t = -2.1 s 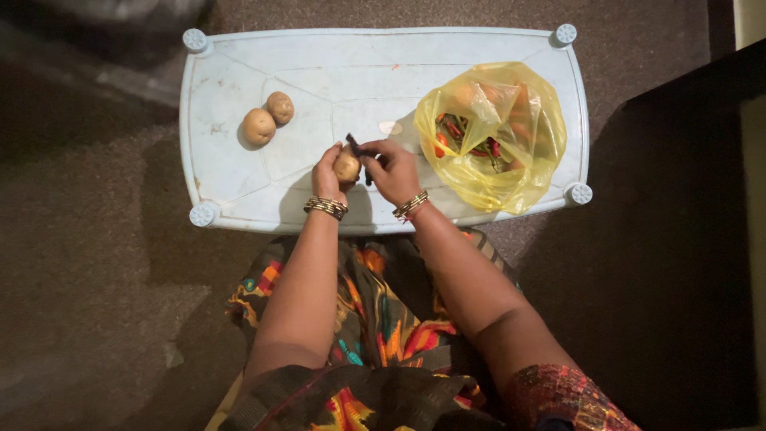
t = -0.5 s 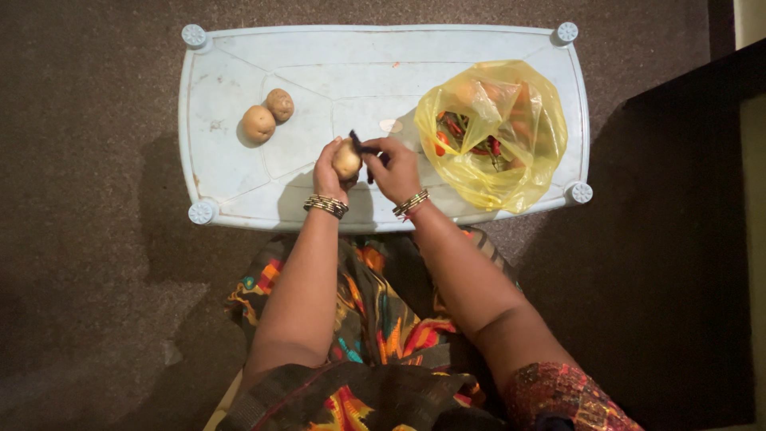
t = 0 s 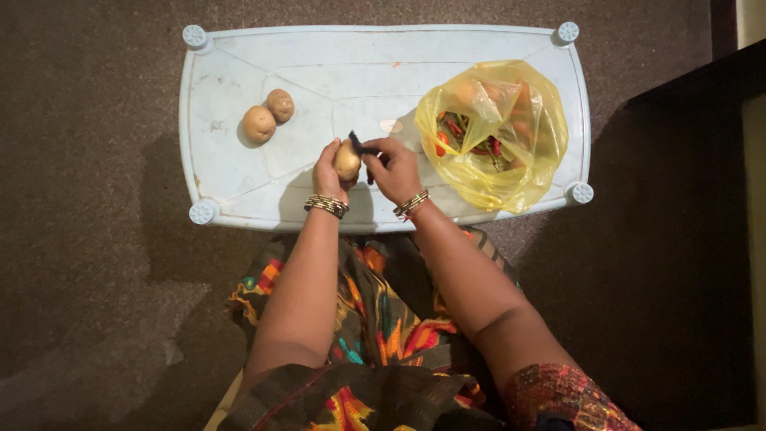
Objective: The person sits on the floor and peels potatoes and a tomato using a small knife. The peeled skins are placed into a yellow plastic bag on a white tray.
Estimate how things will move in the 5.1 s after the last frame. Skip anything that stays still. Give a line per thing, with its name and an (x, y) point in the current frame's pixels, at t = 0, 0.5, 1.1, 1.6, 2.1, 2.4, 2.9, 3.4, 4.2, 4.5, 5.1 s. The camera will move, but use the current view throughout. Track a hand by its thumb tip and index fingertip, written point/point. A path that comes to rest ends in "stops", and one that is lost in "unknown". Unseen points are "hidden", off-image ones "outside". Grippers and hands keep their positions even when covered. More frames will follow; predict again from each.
light brown potato: (346, 160) (347, 161) (345, 160) (344, 159) (344, 159) (341, 163) (343, 162) (344, 161) (331, 151) (292, 133) (293, 134)
left hand: (335, 141)/(345, 143) (337, 141)/(348, 147) (339, 139)/(346, 146) (333, 137)/(345, 143) (330, 138)/(343, 143) (332, 139)/(345, 146) (335, 140)/(345, 145) (335, 138)/(348, 145) (321, 137)/(333, 138) (312, 139)/(285, 117) (302, 150)/(295, 124)

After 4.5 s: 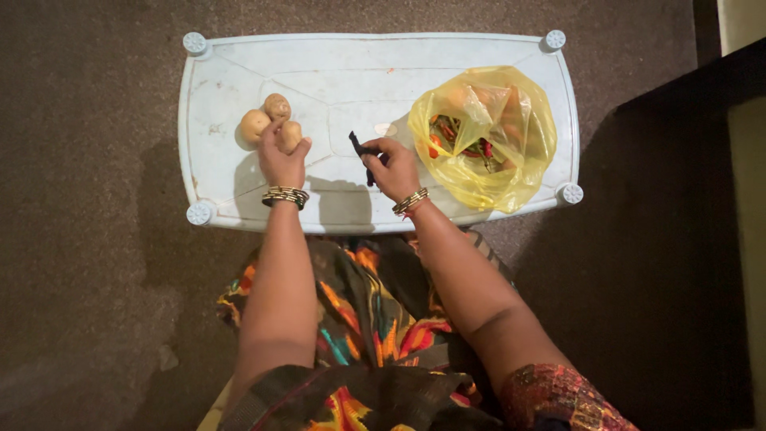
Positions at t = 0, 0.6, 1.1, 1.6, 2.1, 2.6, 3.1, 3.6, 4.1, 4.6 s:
small black cloth: (363, 153) (364, 151) (391, 166) (449, 153) (438, 131) (447, 147) (389, 178) (388, 169) stops
small orange-red tomato: (433, 146) (433, 146) (433, 146) (433, 146) (429, 145) (430, 168) (359, 213) (356, 194) (358, 185) (356, 182)
left hand: (308, 141)/(282, 120) (298, 152)/(291, 127) (309, 157)/(289, 129) (314, 158)/(292, 142) (343, 180)/(331, 167) (361, 185)/(355, 176) (365, 184)/(363, 163) (368, 182)/(359, 155) (365, 173)/(361, 155) (364, 174)/(360, 154)
right hand: (365, 158)/(364, 150) (366, 155)/(366, 144) (395, 154)/(394, 143) (459, 139)/(457, 130) (422, 138)/(437, 125) (422, 154)/(442, 134) (376, 194)/(380, 161) (387, 175)/(394, 148) stops

